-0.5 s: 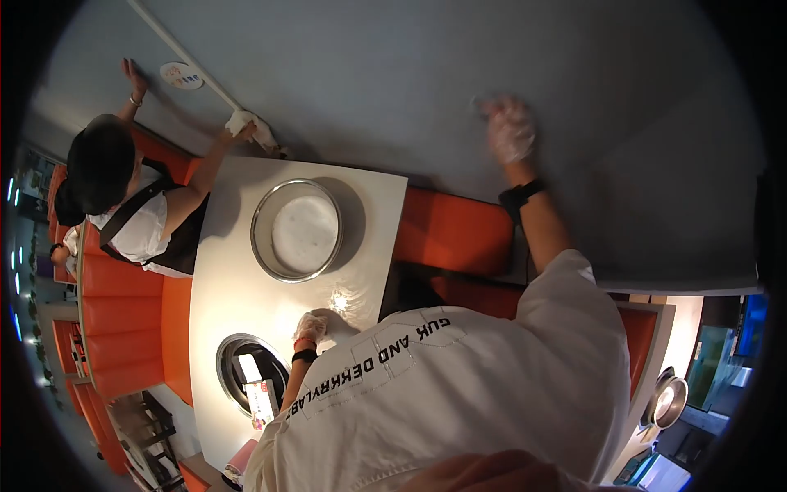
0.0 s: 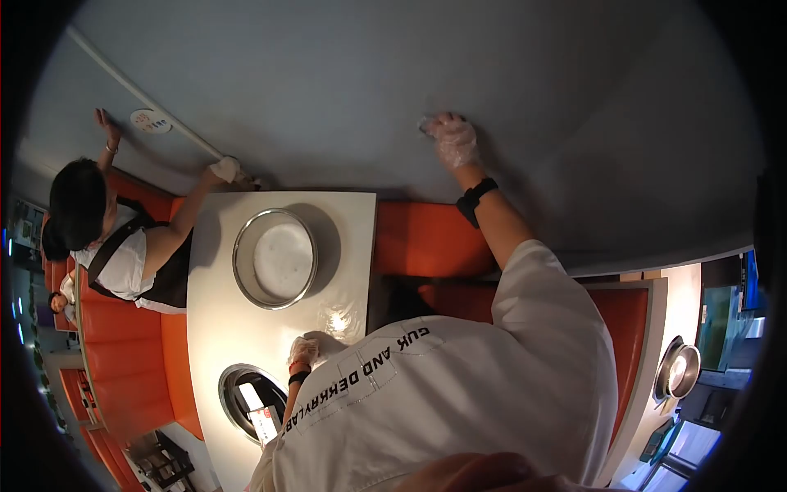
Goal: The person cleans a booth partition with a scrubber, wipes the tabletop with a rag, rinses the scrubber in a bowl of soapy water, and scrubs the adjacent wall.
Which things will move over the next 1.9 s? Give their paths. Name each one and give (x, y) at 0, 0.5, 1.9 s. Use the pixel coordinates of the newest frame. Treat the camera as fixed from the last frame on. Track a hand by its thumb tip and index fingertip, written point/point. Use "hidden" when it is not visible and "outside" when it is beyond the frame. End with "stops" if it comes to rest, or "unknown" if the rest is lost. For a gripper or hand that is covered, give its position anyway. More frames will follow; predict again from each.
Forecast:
small gray scrubber: (429, 125) hidden (573, 24)
left hand: (314, 341)/(313, 350) (316, 327)/(314, 333) (341, 307)/(336, 306)
right hand: (433, 121)/(435, 112) (555, 12)/(570, 9) (571, 21)/(588, 18)

